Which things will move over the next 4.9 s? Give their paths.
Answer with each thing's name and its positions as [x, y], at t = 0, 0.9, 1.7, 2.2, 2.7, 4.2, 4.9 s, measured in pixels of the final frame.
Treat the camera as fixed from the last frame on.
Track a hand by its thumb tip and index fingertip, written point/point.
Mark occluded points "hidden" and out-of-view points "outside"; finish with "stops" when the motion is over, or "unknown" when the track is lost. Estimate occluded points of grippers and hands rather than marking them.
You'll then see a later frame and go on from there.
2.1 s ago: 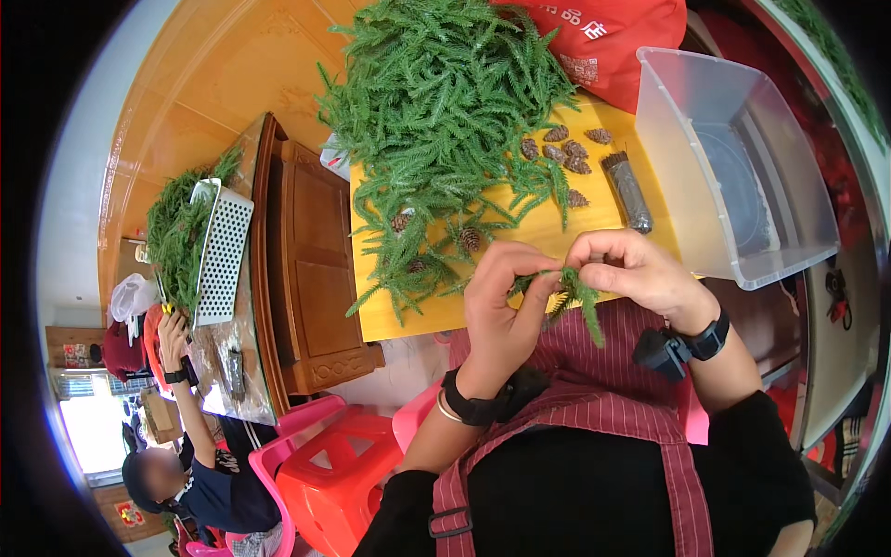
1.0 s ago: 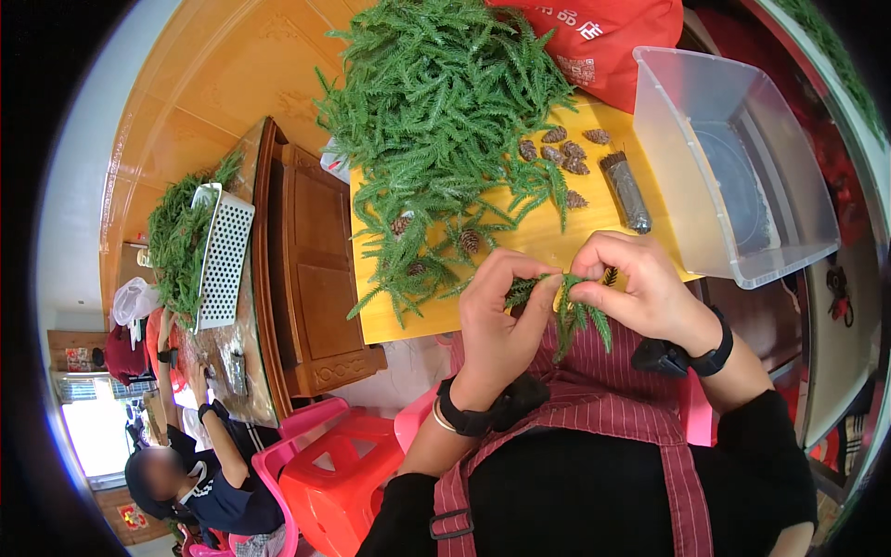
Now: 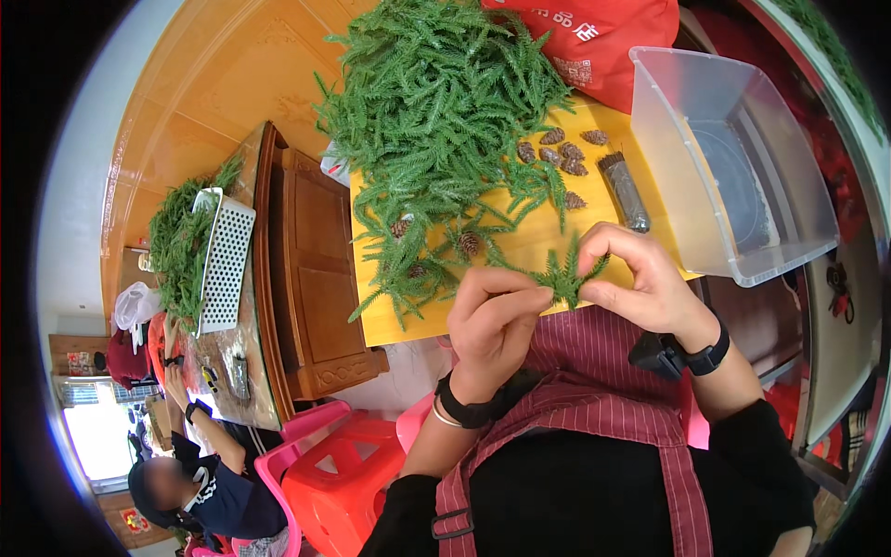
green artificial pine sprig: [562, 285] [568, 297] [572, 289] [568, 279] [567, 278] [563, 269] [557, 263]
left hand: [540, 296]/[543, 291] [556, 327]/[563, 316] [556, 302]/[553, 298] [553, 295]/[551, 292] [551, 290]/[544, 282] [554, 285]/[547, 280] [545, 278]/[538, 273]
right hand: [584, 292]/[588, 268] [581, 319]/[569, 303] [581, 305]/[574, 283] [577, 291]/[566, 281] [578, 286]/[564, 260] [574, 273]/[569, 242] [569, 270]/[562, 239]

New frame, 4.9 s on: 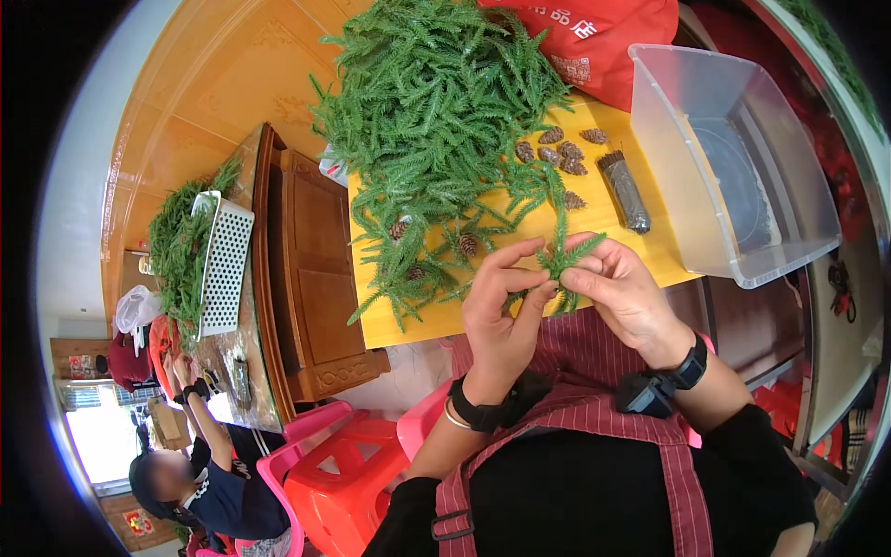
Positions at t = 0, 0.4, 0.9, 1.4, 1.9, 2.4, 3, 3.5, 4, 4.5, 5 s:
green artificial pine sprig: [557, 267] [562, 265] [555, 265] [552, 251] [541, 254] [509, 234] [497, 224] stops
small brown pine cone: [574, 202] [574, 202] [574, 202] [574, 202] [574, 202] [574, 202] [574, 202] [574, 202] [570, 199] [552, 206] [526, 216]
thin brown wire: hidden hidden hidden hidden hidden hidden hidden [604, 129] [596, 109] [621, 168] [632, 197]
green artificial pine sprig: [536, 184] [536, 184] [536, 184] [536, 184] [536, 184] [536, 184] [536, 184] [536, 184] [536, 184] [536, 184] [576, 216]
left hand: [545, 280]/[538, 276] [551, 284]/[543, 278] [542, 280]/[536, 270] [529, 271]/[526, 247] [515, 268]/[510, 247] [502, 269]/[484, 237] [545, 264]/[535, 235] [580, 275]/[572, 240] [571, 228]/[575, 199] [570, 220]/[571, 206] [510, 213]/[512, 200]
right hand: [569, 273]/[562, 240] [576, 272]/[572, 244] [572, 269]/[565, 239] [580, 245]/[568, 221] [584, 252]/[570, 228] [629, 168]/[634, 143] [614, 146]/[619, 142] [609, 131]/[616, 129] [627, 88]/[620, 87] [668, 163]/[657, 155] [691, 188]/[678, 178]

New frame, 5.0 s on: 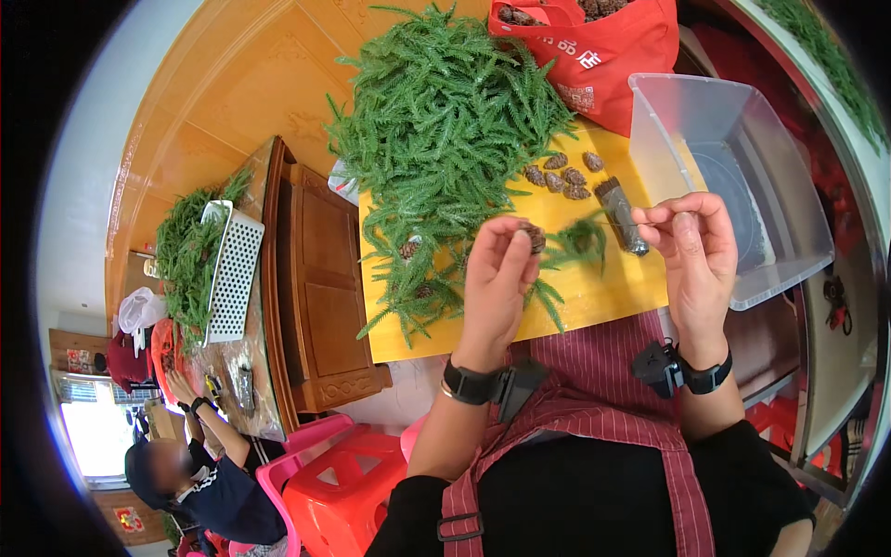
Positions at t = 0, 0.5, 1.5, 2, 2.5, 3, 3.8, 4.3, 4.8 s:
small brown pine cone: [532, 240] [543, 270] [547, 274] [550, 274] [550, 280] [530, 285] [547, 297] [554, 338] [555, 319]
thin brown wire: [629, 223] [586, 269] [571, 264] [571, 262] [571, 269] [553, 284] [559, 278] [536, 301] [556, 299]
left hand: [517, 236]/[519, 224] [533, 287]/[524, 260] [553, 294]/[538, 258] [557, 296]/[542, 263] [543, 295]/[545, 267] [518, 286]/[523, 270] [523, 288]/[547, 279] [548, 319]/[564, 325] [558, 326]/[567, 308]
right hand: [684, 214]/[672, 205] [637, 245]/[629, 237] [596, 255]/[599, 255] [588, 263]/[601, 256] [583, 268]/[594, 267] [563, 289]/[578, 291] [572, 285]/[578, 278] [572, 334]/[576, 321] [566, 312]/[577, 305]

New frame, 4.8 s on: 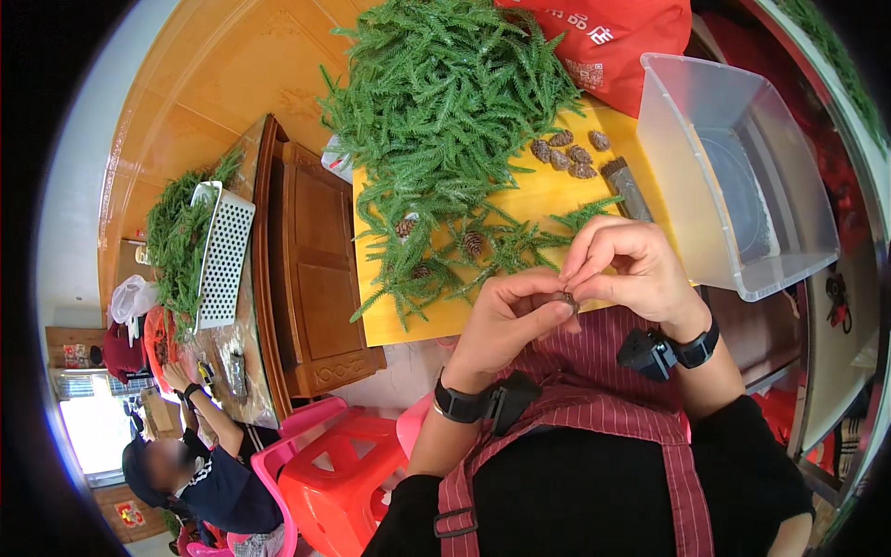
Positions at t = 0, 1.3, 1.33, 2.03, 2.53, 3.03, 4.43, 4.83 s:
small brown pine cone: [564, 305] [558, 291] [558, 291] [565, 291] [566, 288] [555, 279] hidden [566, 267]
thin brown wire: [564, 283] [572, 275] [572, 275] [571, 267] [570, 267] [576, 261] [582, 253] [604, 253]
left hand: [566, 312]/[575, 293] [571, 303]/[569, 274] [572, 303]/[568, 272] [577, 304]/[574, 274] [574, 302]/[571, 271] [578, 289]/[568, 257] [574, 282]/[570, 264] [573, 282]/[556, 243]
right hand: [575, 297]/[588, 290] [578, 291]/[582, 281] [578, 290]/[583, 280] [588, 284]/[588, 275] [589, 287]/[594, 282] [578, 273]/[586, 267] [591, 256]/[597, 258] [612, 237]/[597, 249]

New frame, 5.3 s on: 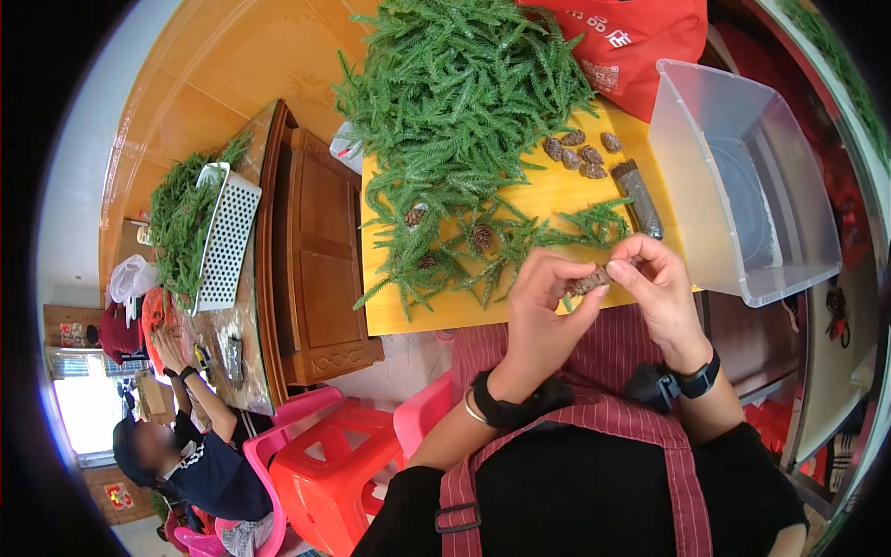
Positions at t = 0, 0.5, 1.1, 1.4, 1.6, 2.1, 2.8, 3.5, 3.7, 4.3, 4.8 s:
green artificial pine sprig: [526, 237] [526, 237] [539, 236] [545, 238] [554, 244] [571, 256] [559, 257] [577, 256] stops
small brown pine cone: [589, 281] [617, 268] [624, 263] [614, 273] [607, 285] [597, 305] [583, 324] [598, 276] [594, 275] [602, 276] [597, 266]
thin brown wire: [626, 262] hidden hidden hidden [633, 272] [611, 288] hidden hidden hidden hidden hidden
left hand: [595, 293]/[588, 268] [573, 289]/[557, 266] [527, 255]/[511, 239] [520, 255]/[514, 241] [527, 268]/[519, 249] [552, 284]/[541, 266] [541, 275]/[524, 262] [567, 291]/[559, 274] [568, 286]/[560, 272] [569, 283]/[563, 271] [567, 275]/[558, 262]
right hand: [612, 265]/[614, 263] [641, 252]/[636, 250] [644, 245]/[641, 245] [633, 259]/[632, 256] [626, 274]/[627, 270] [619, 294]/[618, 288] [599, 320]/[603, 314] [602, 293]/[609, 285] [602, 291]/[607, 283] [596, 282]/[598, 268] [601, 275]/[607, 253]

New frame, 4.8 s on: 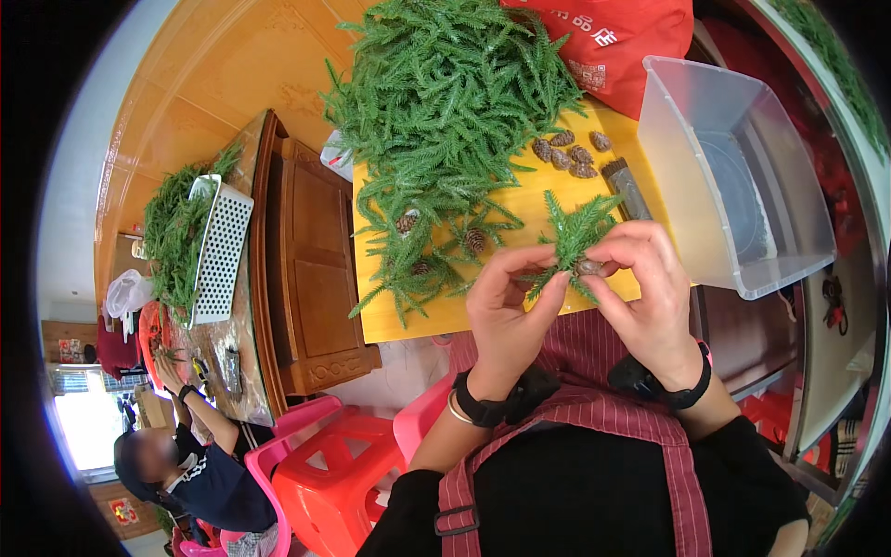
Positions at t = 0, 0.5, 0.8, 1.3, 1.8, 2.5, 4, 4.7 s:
green artificial pine sprig: [568, 253] [563, 253] [564, 246] [565, 245] [562, 250] [562, 260] [579, 267] [582, 264]
left hand: [559, 278]/[550, 265] [563, 284]/[553, 265] [568, 292]/[561, 274] stops
right hand: [594, 276]/[598, 254] [587, 280]/[579, 259] [589, 282]/[570, 263] [591, 286]/[570, 266] [588, 281]/[579, 254] [587, 288]/[577, 257] [593, 292]/[598, 246] [606, 301]/[605, 231]

